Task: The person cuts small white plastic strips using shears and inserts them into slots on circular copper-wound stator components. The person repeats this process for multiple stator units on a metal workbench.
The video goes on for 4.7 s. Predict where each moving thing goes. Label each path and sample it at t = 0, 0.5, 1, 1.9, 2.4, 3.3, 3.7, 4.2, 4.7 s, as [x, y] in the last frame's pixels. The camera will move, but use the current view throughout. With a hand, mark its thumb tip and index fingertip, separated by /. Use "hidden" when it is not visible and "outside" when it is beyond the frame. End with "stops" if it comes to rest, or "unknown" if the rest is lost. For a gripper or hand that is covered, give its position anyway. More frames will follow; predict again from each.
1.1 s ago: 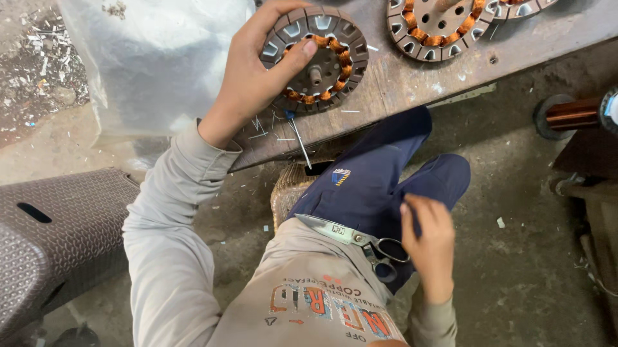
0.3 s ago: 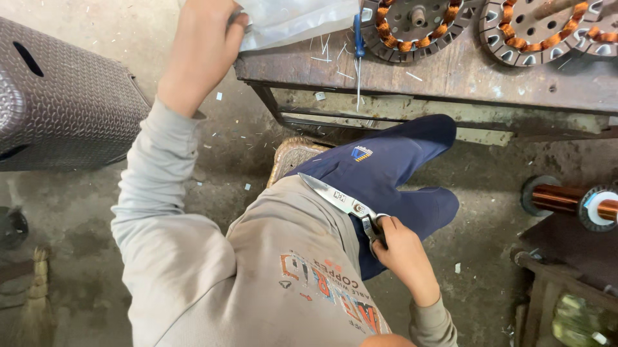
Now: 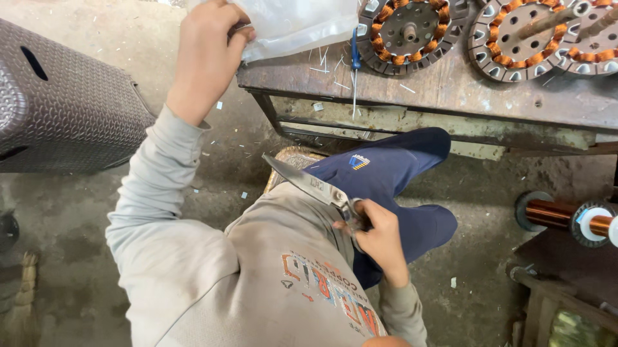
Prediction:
large metal shears: [335, 196] [294, 108] [296, 106] [356, 215] [351, 202] [358, 234] [344, 207] [311, 175] [313, 172]
small white plastic strip: hidden [277, 80] [287, 83] [322, 93] [343, 135] [308, 96] [292, 96] [291, 72] [298, 100]
left hand: [247, 31]/[244, 27] [279, 83]/[275, 69] [280, 86]/[277, 76] [314, 95]/[315, 83] [335, 139]/[334, 129] [315, 106]/[309, 94] [291, 100]/[286, 88] [277, 83]/[274, 74] [297, 101]/[294, 73]
right hand: [335, 224]/[358, 216] [270, 151]/[290, 131] [286, 125]/[294, 128] [366, 230]/[375, 213] [349, 135]/[355, 132] [369, 270]/[374, 257] [347, 254]/[342, 238] [318, 229]/[308, 207] [317, 227]/[309, 206]

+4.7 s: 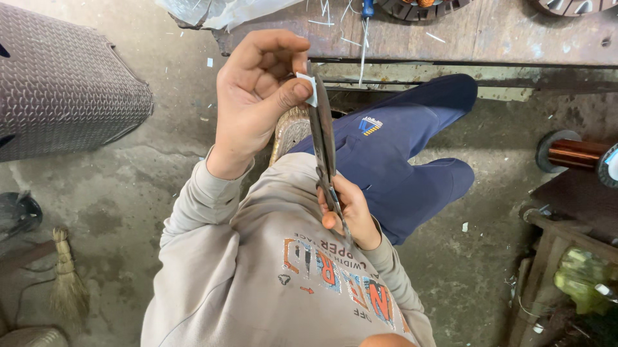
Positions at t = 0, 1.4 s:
small white plastic strip: [308, 88] [327, 68]
left hand: [308, 90]/[301, 50] [325, 75]/[315, 55]

